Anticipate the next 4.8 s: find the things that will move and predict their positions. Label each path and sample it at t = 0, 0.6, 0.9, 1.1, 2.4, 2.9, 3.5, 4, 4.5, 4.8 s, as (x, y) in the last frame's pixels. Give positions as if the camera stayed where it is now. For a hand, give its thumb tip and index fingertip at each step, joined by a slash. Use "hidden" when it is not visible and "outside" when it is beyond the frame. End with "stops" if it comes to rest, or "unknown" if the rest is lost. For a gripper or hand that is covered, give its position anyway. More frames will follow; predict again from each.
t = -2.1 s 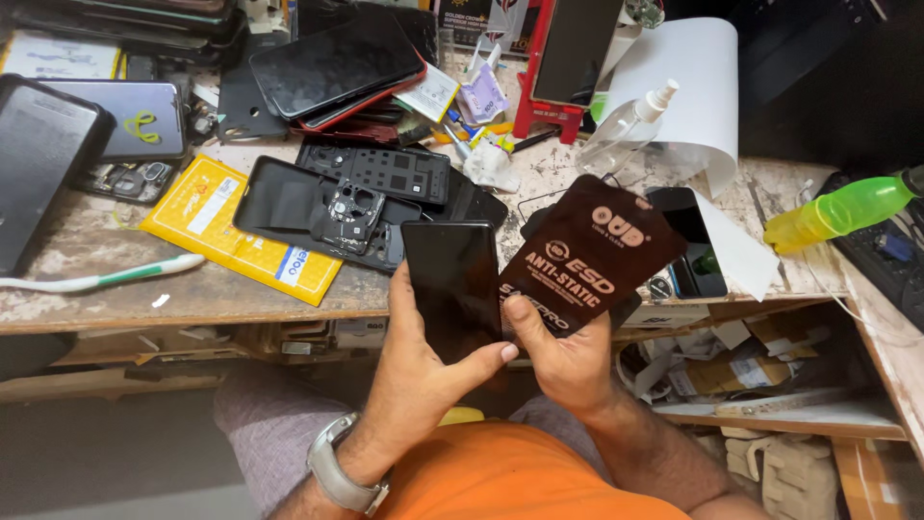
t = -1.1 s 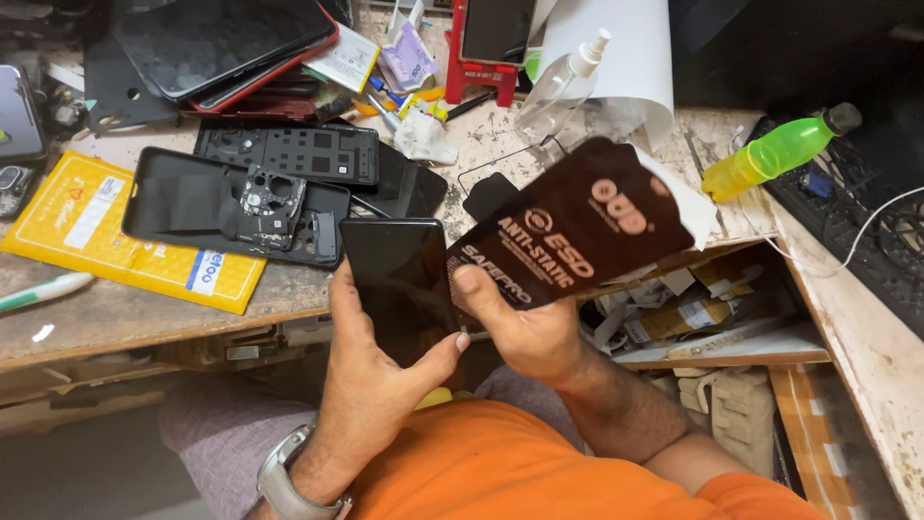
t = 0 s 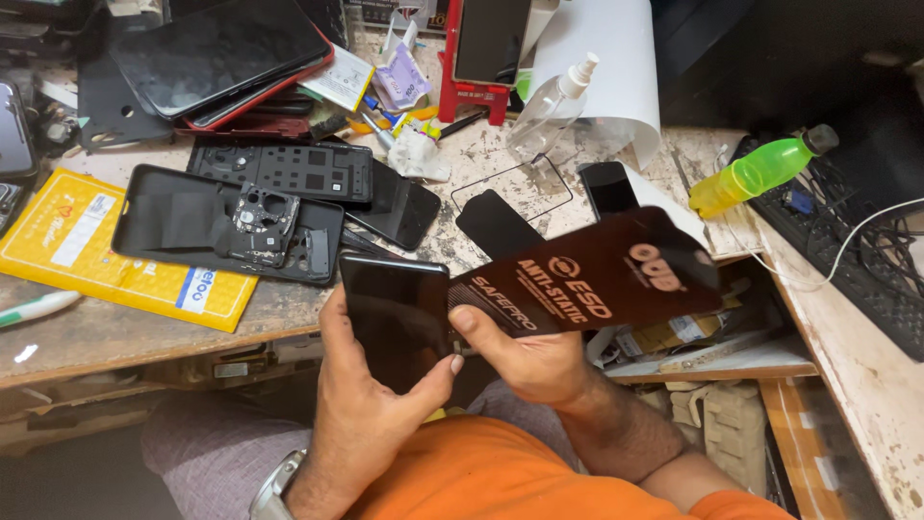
black smartphone: (400, 318) (415, 337) (415, 342) (413, 349) (402, 333) (401, 330) (397, 329) (391, 330) (409, 337) (419, 329)
dark plastic sheet printed ESD anti-static: (585, 280) (632, 290) (646, 358) (641, 387) (649, 389) (611, 438) (569, 453) (572, 455) (679, 345) (657, 383)
left hand: (452, 365)/(363, 275) (451, 376)/(363, 280) (450, 378)/(364, 283) (448, 377)/(366, 284) (442, 356)/(358, 277) (456, 358)/(364, 272) (475, 372)/(385, 271) (455, 363)/(373, 272) (441, 368)/(365, 280) (424, 364)/(358, 284)
right hand: (466, 314)/(470, 303) (480, 329)/(491, 310) (477, 355)/(492, 326) (470, 362)/(488, 338) (492, 343)/(514, 325) (491, 367)/(493, 350) (481, 384)/(470, 354) (475, 379)/(468, 350) (506, 326)/(537, 309) (489, 328)/(509, 312)

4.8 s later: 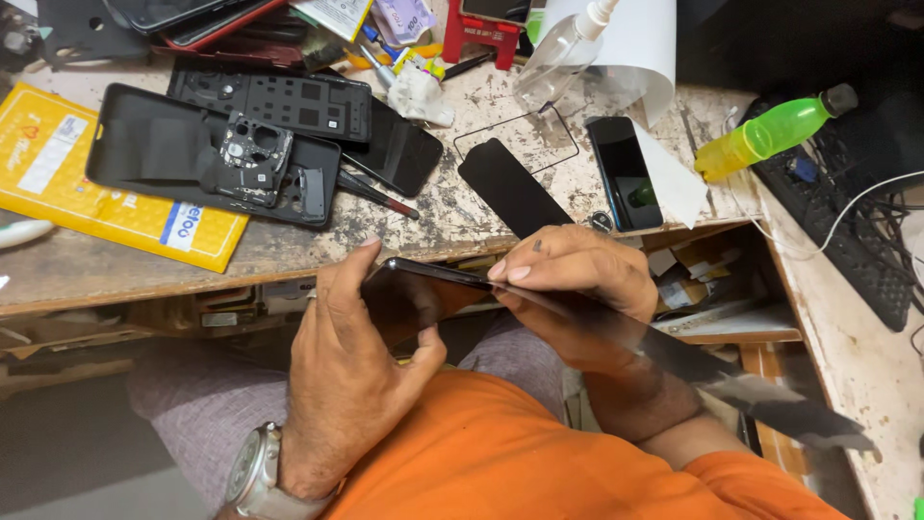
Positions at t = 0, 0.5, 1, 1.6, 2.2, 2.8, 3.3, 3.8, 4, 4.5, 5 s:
black smartphone: (426, 293) (427, 282) (433, 294) (429, 296) (454, 293) (473, 275) stops
dark plastic sheet printed ESD anti-static: (679, 364) (553, 398) (641, 257) (545, 190) (592, 277) (586, 259) (598, 291) (586, 304) (598, 302) (560, 332) (552, 331)
left hand: (427, 329)/(364, 241) (419, 322)/(365, 238) (441, 325)/(372, 253) (454, 320)/(389, 239) (462, 314)/(444, 275) (450, 280)/(453, 274) (450, 261)/(458, 266) (443, 260)/(455, 270) (438, 257)/(450, 265) (441, 260)/(452, 264) (437, 268)/(447, 274)
right hand: (501, 296)/(526, 281) (506, 308)/(498, 283) (492, 308)/(502, 279) (478, 272)/(481, 259) (491, 322)/(486, 304) (502, 302)/(498, 275) (517, 307)/(522, 296) (507, 322)/(511, 307) (518, 302)/(532, 288) (526, 294)/(534, 289) (520, 291)/(530, 289)

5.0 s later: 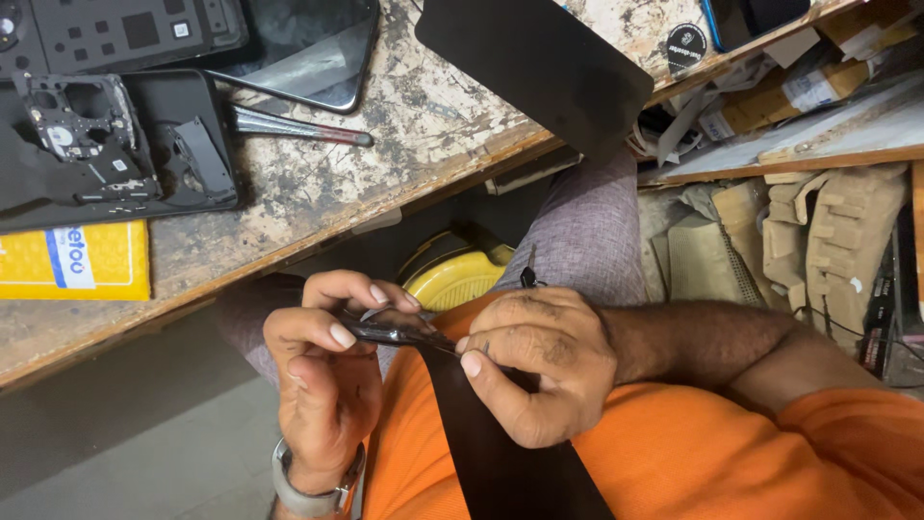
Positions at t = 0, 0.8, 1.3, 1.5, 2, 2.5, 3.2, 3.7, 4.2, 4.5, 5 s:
black smartphone: (394, 329) (386, 332) (373, 329) (371, 331) (373, 331) (372, 319) (375, 320) (368, 339) (354, 352) stops
dark plastic sheet printed ESD anti-static: (513, 455) (510, 445) (614, 362) (576, 318) (591, 244) (568, 315) (568, 413) (507, 441) (551, 441) (559, 359) (537, 309)
left hand: (300, 370)/(342, 342) (300, 373)/(336, 338) (304, 369)/(330, 344) (301, 369)/(328, 345) (326, 356)/(325, 339) (328, 352)/(331, 331) (331, 353)/(332, 331) (336, 374)/(332, 347) (333, 391)/(318, 361) (326, 387)/(307, 362) (326, 375)/(311, 354)
right hand: (464, 359)/(473, 370) (453, 355)/(448, 352) (435, 335)/(440, 316) (442, 342)/(442, 320) (438, 331)/(430, 314) (423, 323)/(426, 308) (442, 332)/(425, 311) (437, 343)/(424, 335) (413, 366)/(388, 343) (393, 343)/(385, 334) (399, 337)/(396, 324)

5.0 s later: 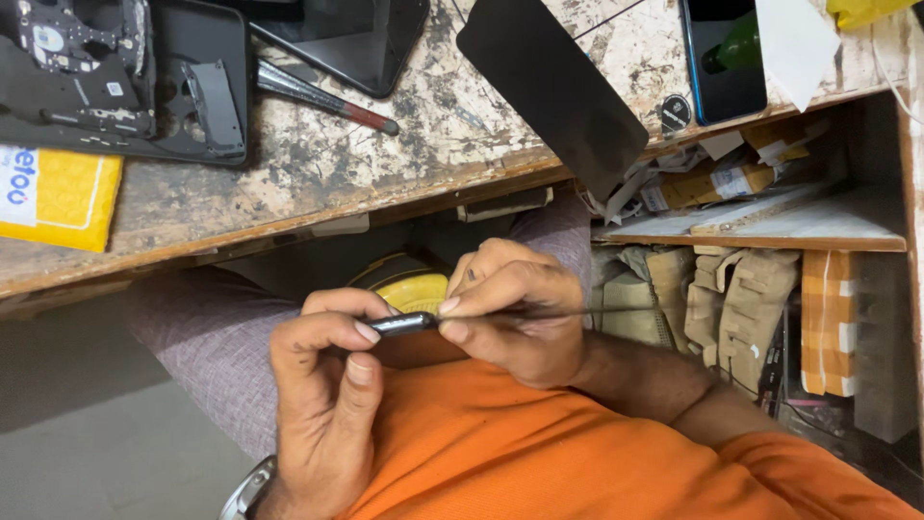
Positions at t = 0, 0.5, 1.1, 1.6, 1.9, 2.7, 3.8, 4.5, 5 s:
black smartphone: (401, 332) (406, 329) (401, 322) (397, 302) (386, 300) (374, 295) (378, 293) (394, 286) (392, 291)
dark plastic sheet printed ESD anti-static: (606, 309) (633, 412) (616, 329) (622, 360) (552, 411) (567, 267) (550, 243) (580, 282) (585, 315)
left hand: (372, 358)/(355, 333) (359, 357)/(353, 334) (356, 350)/(346, 333) (335, 324)/(336, 312) (320, 326)/(322, 312) (304, 307)/(309, 300) (312, 301)/(327, 291) (326, 292)/(339, 286) (343, 307)/(337, 292)
right hand: (450, 327)/(459, 310) (448, 327)/(469, 312) (449, 330)/(461, 309) (457, 307)/(469, 290) (474, 332)/(462, 308) (443, 301)/(445, 287) (451, 321)/(462, 297) (455, 318)/(471, 287) (448, 318)/(469, 293)

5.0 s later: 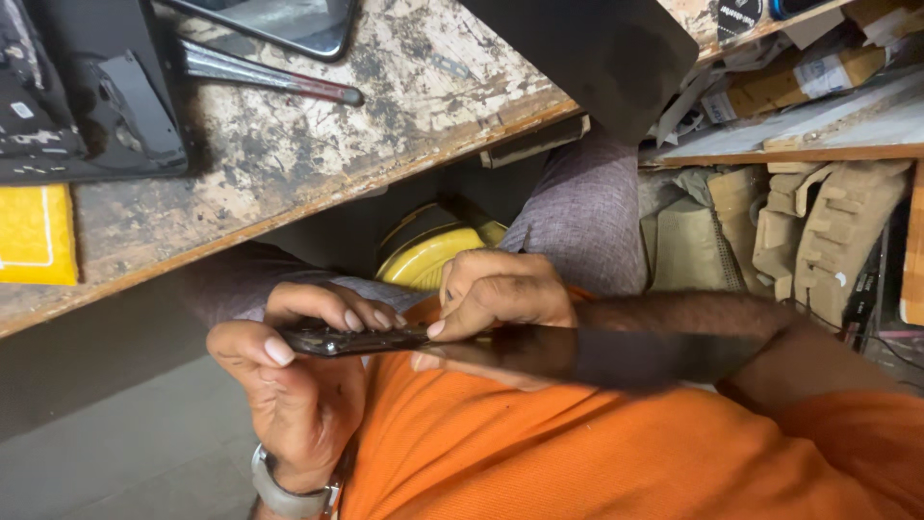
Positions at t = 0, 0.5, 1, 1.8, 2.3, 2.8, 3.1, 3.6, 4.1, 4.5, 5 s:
black smartphone: (351, 341) (338, 342) (324, 307) (307, 310) (315, 316) (305, 315) (311, 326) (308, 340) (313, 335) (316, 334) (324, 330)
dark plastic sheet printed ESD anti-static: (592, 355) (599, 424) (527, 200) (535, 314) (539, 323) (528, 280) (501, 358) (497, 380) (519, 377) (501, 332) (519, 277)
left hand: (285, 379)/(286, 351) (274, 375)/(279, 353) (275, 340)/(274, 278) (284, 304)/(258, 284) (291, 315)/(268, 290) (231, 295)/(256, 286) (234, 298)/(254, 294) (236, 313)/(252, 312) (266, 319)/(274, 317) (251, 310)/(264, 311) (279, 326)/(291, 313)
right hand: (422, 365)/(442, 337) (422, 351)/(438, 347) (412, 333)/(418, 301) (394, 351)/(393, 331) (386, 352)/(388, 343) (375, 354)/(367, 329) (369, 351)/(385, 348) (359, 360)/(380, 366) (332, 351)/(366, 360) (356, 366)/(370, 359) (377, 361)/(372, 341)

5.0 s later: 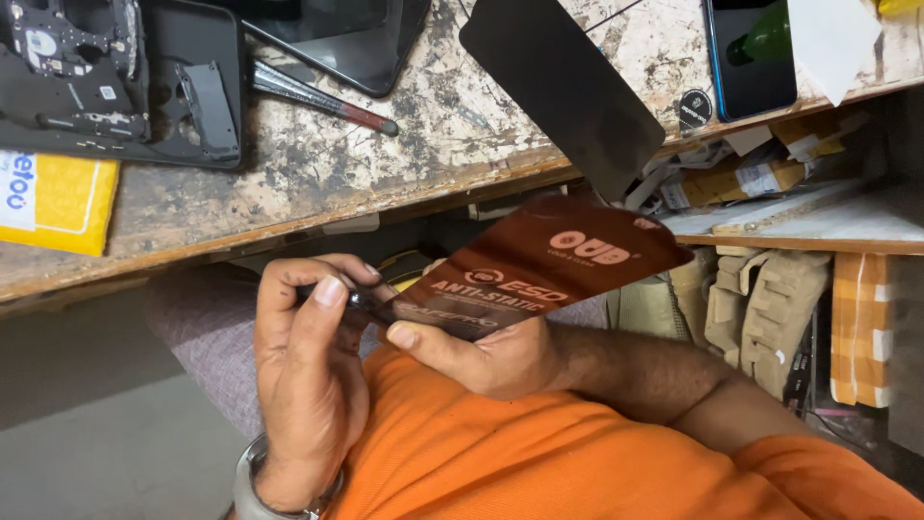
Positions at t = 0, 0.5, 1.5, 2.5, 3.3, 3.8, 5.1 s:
black smartphone: (364, 300) (374, 296) (399, 324) (403, 344) (394, 349) (406, 322) (376, 309)
dark plastic sheet printed ESD anti-static: (534, 270) (550, 221) (648, 330) (631, 300) (644, 334) (652, 277) (697, 366)
left hand: (327, 290)/(336, 282) (342, 279)/(356, 275) (451, 352)/(379, 269) (463, 374)/(368, 261) (460, 358)/(342, 261) (482, 351)/(353, 243) (421, 320)/(269, 222)
right hand: (405, 334)/(403, 315) (416, 312)/(411, 289) (457, 335)/(474, 311) (460, 380)/(489, 336) (476, 376)/(500, 345) (485, 349)/(488, 335) (514, 346)/(538, 318)

